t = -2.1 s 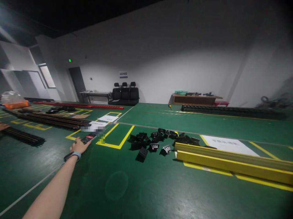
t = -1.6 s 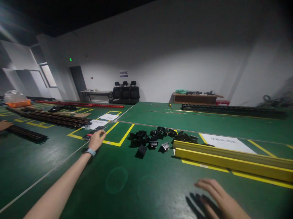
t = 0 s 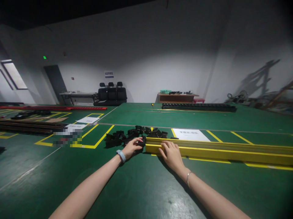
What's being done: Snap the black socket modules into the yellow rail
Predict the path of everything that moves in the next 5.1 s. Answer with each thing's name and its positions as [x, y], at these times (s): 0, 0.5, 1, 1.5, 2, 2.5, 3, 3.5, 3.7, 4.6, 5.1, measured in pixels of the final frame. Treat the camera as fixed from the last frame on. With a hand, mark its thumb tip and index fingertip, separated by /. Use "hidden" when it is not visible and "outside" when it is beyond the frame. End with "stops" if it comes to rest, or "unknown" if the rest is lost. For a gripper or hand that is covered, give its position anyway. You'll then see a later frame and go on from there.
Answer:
black socket module: [141, 142] [138, 140] [141, 141] [142, 141] [143, 141] [143, 141] [144, 141] [143, 141] [147, 142] [150, 140] hidden
left hand: [142, 149]/[142, 143] [139, 145]/[141, 140] [140, 147]/[142, 139] [144, 146]/[144, 138] [144, 144]/[142, 137] [144, 144]/[141, 138] [144, 144]/[143, 137] [143, 146]/[140, 142] [145, 147]/[142, 143] [130, 142]/[128, 139] [136, 144]/[135, 139]
right hand: [161, 149]/[161, 145] [161, 148]/[161, 146] [161, 149]/[161, 146] [161, 148]/[161, 146] [161, 148]/[161, 146] [161, 148]/[161, 146] [161, 148]/[161, 146] [161, 148]/[162, 145] [161, 148]/[162, 144] [148, 151]/[146, 140] [150, 150]/[146, 140]

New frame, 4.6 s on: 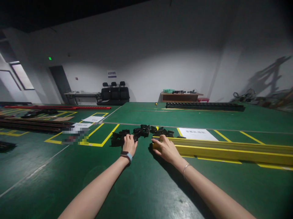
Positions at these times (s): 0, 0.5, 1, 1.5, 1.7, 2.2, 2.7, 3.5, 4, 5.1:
black socket module: [156, 139] hidden hidden hidden hidden hidden hidden [166, 141] stops
black socket module: [135, 139] [140, 141] [143, 143] [146, 143] [148, 142] [148, 143] [149, 142] [149, 139] [149, 139] [154, 140]
left hand: [136, 141]/[134, 138] [142, 143]/[141, 138] [146, 145]/[145, 141] [147, 145]/[146, 140] [149, 146]/[148, 140] [150, 148]/[148, 141] [150, 146]/[148, 140] [150, 143]/[148, 136] [150, 143]/[148, 136] [152, 144]/[151, 141]
right hand: [155, 150]/[152, 139] [156, 149]/[152, 139] [157, 149]/[151, 140] [159, 150]/[157, 141] [161, 150]/[159, 141] [165, 148]/[163, 141] [165, 148]/[164, 140] [165, 148]/[166, 137] stops

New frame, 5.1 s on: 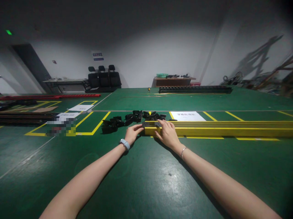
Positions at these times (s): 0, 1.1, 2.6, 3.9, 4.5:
black socket module: hidden [119, 122] [138, 124] [140, 125] [143, 125]
left hand: [143, 129]/[143, 125] [123, 123]/[119, 120] [142, 128]/[137, 120] [144, 127]/[140, 121] [145, 129]/[140, 125]
right hand: [156, 131]/[158, 120] [151, 133]/[150, 126] [154, 133]/[150, 125] [154, 133]/[150, 126] [153, 133]/[151, 124]

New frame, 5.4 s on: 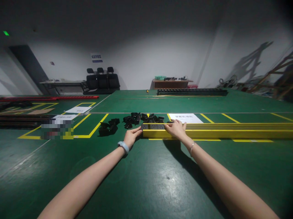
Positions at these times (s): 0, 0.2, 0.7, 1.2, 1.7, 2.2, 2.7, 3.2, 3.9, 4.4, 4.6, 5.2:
black socket module: [161, 127] [160, 126] [161, 127] [161, 127] [162, 126] [167, 127] [172, 127] [179, 127] stops
black socket module: [153, 127] [153, 127] [153, 127] [153, 127] [153, 127] [153, 127] [153, 127] [153, 127] [153, 126] [154, 126] [171, 127] [171, 127]
left hand: [142, 131]/[141, 126] [144, 132]/[143, 127] [145, 134]/[144, 129] [146, 135]/[144, 132] stops
right hand: [165, 124]/[166, 128] [163, 124]/[165, 127] [163, 124]/[165, 128] [161, 125]/[170, 125] [165, 126]/[172, 121] [171, 126]/[172, 120] [163, 124]/[164, 127] [157, 126]/[159, 130] [155, 126]/[164, 123] [159, 127]/[167, 122] [163, 127]/[169, 122] [149, 133]/[148, 126]

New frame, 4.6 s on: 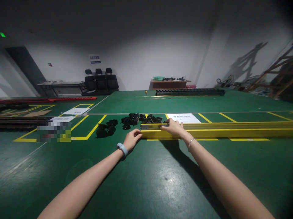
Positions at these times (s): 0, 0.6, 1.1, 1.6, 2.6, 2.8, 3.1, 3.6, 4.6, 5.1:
black socket module: [126, 127] [126, 127] [126, 127] [126, 127] [127, 129] [130, 127] [134, 128] [137, 129] [138, 128] [143, 128]
left hand: [142, 135]/[142, 134] [141, 135]/[142, 134] [142, 134]/[142, 134] [138, 131]/[139, 131] [130, 130]/[129, 126] [133, 129]/[133, 126] [137, 130]/[136, 127] [138, 131]/[137, 128] [138, 131]/[135, 127] [139, 133]/[140, 130]
right hand: [161, 127]/[167, 123] [147, 134]/[145, 127] [146, 137]/[144, 129] [151, 130]/[155, 131] [153, 131]/[152, 130] [153, 131]/[153, 130] [154, 131]/[153, 129] [154, 130]/[153, 129] [153, 131]/[151, 129] [152, 132]/[150, 130]

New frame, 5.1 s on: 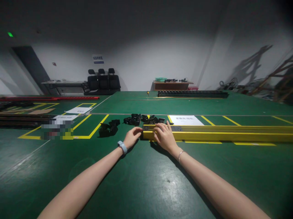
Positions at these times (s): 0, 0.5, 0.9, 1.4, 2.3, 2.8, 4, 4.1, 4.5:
black socket module: hidden hidden [113, 124] [138, 129] [141, 129] [141, 128] [142, 129] [142, 129] [146, 128]
left hand: [141, 134]/[143, 131] [125, 127]/[123, 122] [116, 127]/[116, 126] [139, 129]/[139, 127] [139, 128]/[138, 128] [140, 128]/[138, 129] [141, 129]/[139, 131] [141, 129]/[139, 130] [143, 131]/[143, 130]
right hand: [155, 133]/[154, 131] [147, 139]/[145, 130] [150, 136]/[150, 131] [152, 135]/[153, 131] [152, 135]/[153, 130] [152, 135]/[152, 130] [152, 134]/[151, 130] [153, 134]/[152, 128] [155, 133]/[154, 126]

